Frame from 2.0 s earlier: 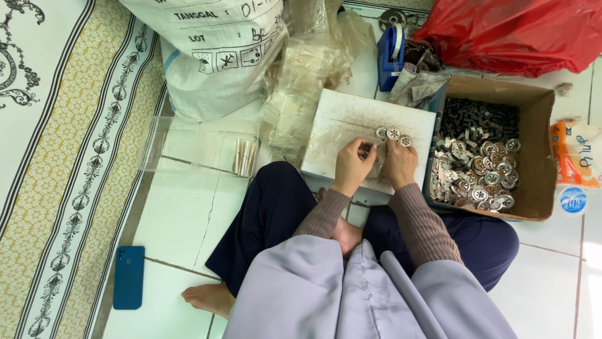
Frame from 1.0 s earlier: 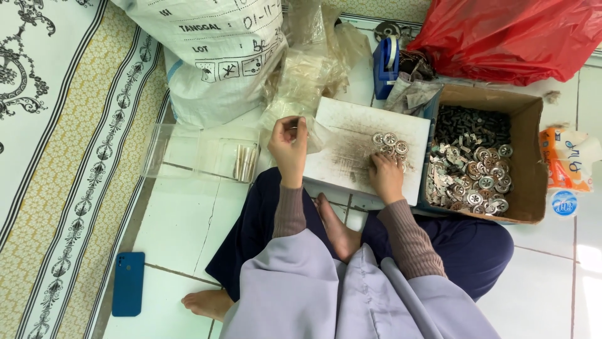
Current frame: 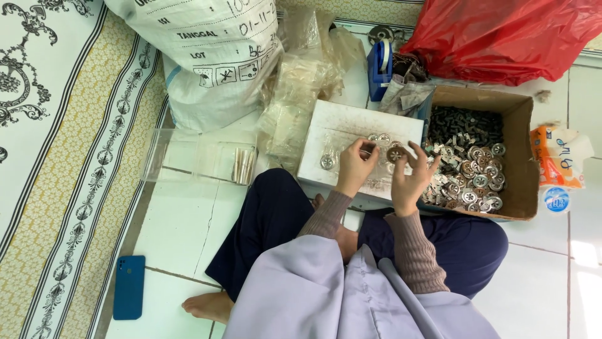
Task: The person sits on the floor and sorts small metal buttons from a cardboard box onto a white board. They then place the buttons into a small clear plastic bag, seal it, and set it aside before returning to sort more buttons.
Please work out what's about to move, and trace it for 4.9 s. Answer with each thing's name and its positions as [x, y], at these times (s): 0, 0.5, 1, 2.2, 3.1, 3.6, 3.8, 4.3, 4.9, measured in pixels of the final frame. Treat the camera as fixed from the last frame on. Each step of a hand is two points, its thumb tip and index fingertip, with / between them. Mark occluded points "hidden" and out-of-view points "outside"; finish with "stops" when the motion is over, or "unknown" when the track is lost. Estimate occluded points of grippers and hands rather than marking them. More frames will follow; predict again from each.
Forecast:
small clear plastic bag: [378, 158] [339, 143] [349, 139] [341, 131] [350, 147] [353, 149] [343, 145] [339, 140] [367, 155]
round metal button: hidden hidden hidden hidden [379, 153] [366, 143] hidden hidden hidden
left hand: [378, 149]/[375, 146] [328, 134]/[326, 133] [338, 127]/[335, 127] [326, 115]/[324, 114] [340, 129]/[338, 127] [348, 131]/[345, 129] [329, 128]/[327, 126] [324, 123]/[322, 122] [363, 141]/[361, 138]
right hand: [405, 156]/[409, 141] [381, 153]/[389, 136] [371, 152]/[368, 146] [379, 149]/[382, 134] [374, 162]/[372, 150] [360, 141]/[365, 139] [385, 133]/[380, 128] [363, 167]/[364, 160] [388, 156]/[386, 151]

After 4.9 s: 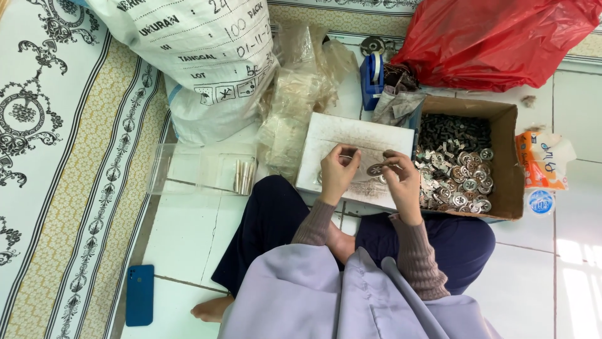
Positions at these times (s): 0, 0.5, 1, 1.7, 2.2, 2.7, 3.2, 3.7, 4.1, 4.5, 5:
small clear plastic bag: [363, 167] [360, 168] [328, 148] [360, 163] [360, 161] [354, 159] [326, 137] [356, 154] [366, 158] [363, 157] [345, 148]
round metal button: hidden hidden [378, 174] [380, 172] [383, 161] [367, 147] hidden hidden hidden hidden hidden
round metal button: hidden hidden hidden hidden hidden hidden [378, 168] [376, 169] [387, 153] [389, 148] hidden
left hand: [358, 153]/[357, 151] [354, 152]/[353, 150] [311, 132]/[310, 132] [354, 149]/[351, 146] [350, 147]/[348, 142] [347, 146]/[347, 139] [306, 118]/[306, 114] [349, 138]/[345, 137] [360, 140]/[358, 139] [354, 139]/[352, 137] [333, 131]/[331, 128]
right hand: [383, 167]/[381, 163] [370, 164]/[375, 161] [375, 180]/[378, 159] [375, 179]/[377, 165] [390, 162]/[395, 144] [370, 160]/[367, 149] [375, 178]/[380, 157] [374, 176]/[375, 167] [398, 154]/[393, 150] [393, 151]/[388, 141] [367, 182]/[368, 172]

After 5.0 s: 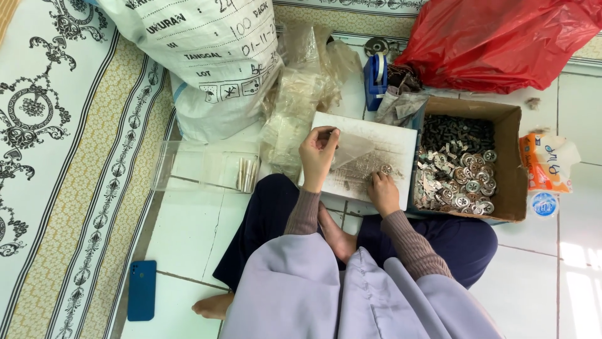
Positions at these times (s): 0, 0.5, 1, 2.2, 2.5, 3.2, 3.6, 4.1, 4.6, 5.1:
small clear plastic bag: [350, 149] [366, 158] [366, 157] [367, 158] [367, 159] [359, 160] [362, 160] [372, 148] [391, 122] [429, 105]
round metal button: [374, 176] [396, 156] [386, 149] hidden hidden hidden hidden hidden hidden hidden
round metal button: [386, 169] [386, 169] hidden [398, 162] [385, 152] [365, 159] [376, 156] hidden hidden hidden
left hand: [338, 132]/[335, 129] [355, 140]/[354, 138] [357, 141]/[355, 139] [355, 141]/[353, 139] [356, 141]/[354, 140] [353, 141]/[351, 140] [352, 142]/[349, 140] [351, 133]/[351, 132] [333, 132]/[323, 112] [376, 152]/[380, 145]
right hand: [371, 184]/[372, 174] [403, 157]/[398, 151] [388, 152]/[383, 141] [400, 161]/[399, 158] [393, 153]/[392, 148] [370, 158]/[368, 155] [370, 158]/[373, 153] [344, 181]/[369, 149] [394, 150]/[381, 142] [427, 137]/[414, 128]

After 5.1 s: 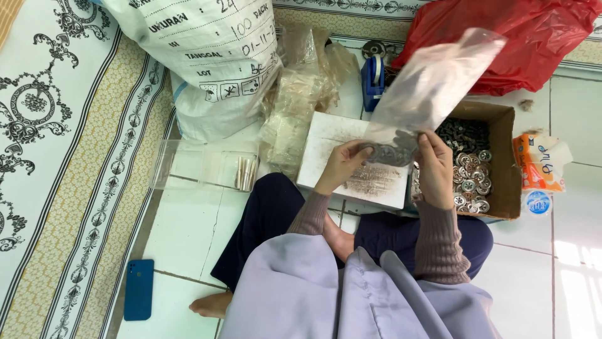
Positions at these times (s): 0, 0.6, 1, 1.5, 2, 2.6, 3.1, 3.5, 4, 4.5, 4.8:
small clear plastic bag: [423, 104] [371, 125] [384, 150] [380, 163] [374, 166] [371, 165] [372, 164] [372, 165] [371, 163] [369, 165] [376, 163]
left hand: [372, 150]/[376, 144] [373, 149]/[372, 142] [379, 155]/[381, 148] [375, 147]/[378, 141] [355, 148]/[363, 152] [364, 150]/[363, 144] [360, 150]/[362, 144] [349, 154]/[359, 153] [364, 155]/[361, 148] [363, 153]/[365, 150] [367, 160]/[366, 140]
right hand: [421, 135]/[409, 126] [399, 147]/[388, 142] [397, 152]/[391, 145] [396, 154]/[395, 148] [398, 153]/[393, 153] [399, 149]/[392, 153] [390, 151]/[390, 147] [394, 152]/[389, 150] [392, 152]/[387, 153] [379, 154]/[379, 149] [389, 154]/[394, 152]

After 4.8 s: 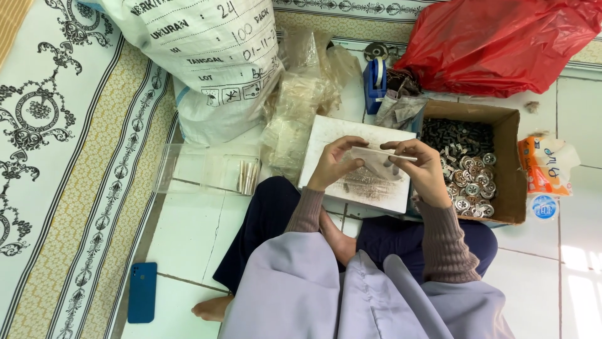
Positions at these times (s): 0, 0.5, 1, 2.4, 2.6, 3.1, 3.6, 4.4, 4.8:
small clear plastic bag: [376, 166] [375, 166] [383, 167] [387, 162] stops
left hand: [367, 163]/[366, 143] [369, 156]/[382, 155] [387, 159]/[389, 145] [377, 150]/[395, 160] [390, 157]/[399, 162] [382, 153]/[386, 160] [389, 151]/[388, 161] [386, 148]/[383, 152] [390, 168]/[396, 149]
right hand: [389, 157]/[394, 155] [392, 165]/[389, 169] [410, 170]/[395, 162] [415, 150]/[405, 155] [416, 153]/[402, 154] [404, 160]/[404, 157] [402, 158]/[397, 156] [395, 165]/[393, 148] [413, 151]/[408, 145]

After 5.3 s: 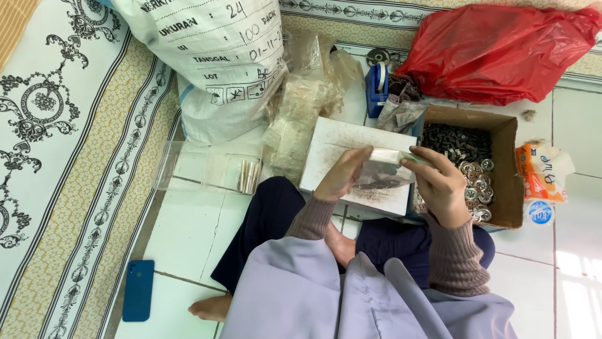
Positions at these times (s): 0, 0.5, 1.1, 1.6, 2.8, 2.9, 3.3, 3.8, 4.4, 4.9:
small clear plastic bag: [385, 169] [391, 175] [386, 173] [386, 169] [379, 171] [375, 170] [383, 166] [381, 165] [372, 167] [336, 153]
left hand: [378, 141]/[385, 164] [382, 168]/[389, 164] [381, 155]/[396, 164] [390, 161]/[372, 185] [367, 148]/[381, 155] [365, 143]/[378, 159] [373, 144]/[381, 163] [367, 151]/[373, 141] [371, 163]/[373, 157] [335, 152]/[335, 157]
right hand: [417, 158]/[402, 163] [404, 175]/[401, 165] [409, 157]/[401, 160] [406, 179]/[393, 165] [403, 162]/[387, 162] [404, 165]/[386, 166] [401, 166]/[397, 152] [402, 161]/[400, 155] [388, 164]/[386, 156] [375, 143]/[378, 135]

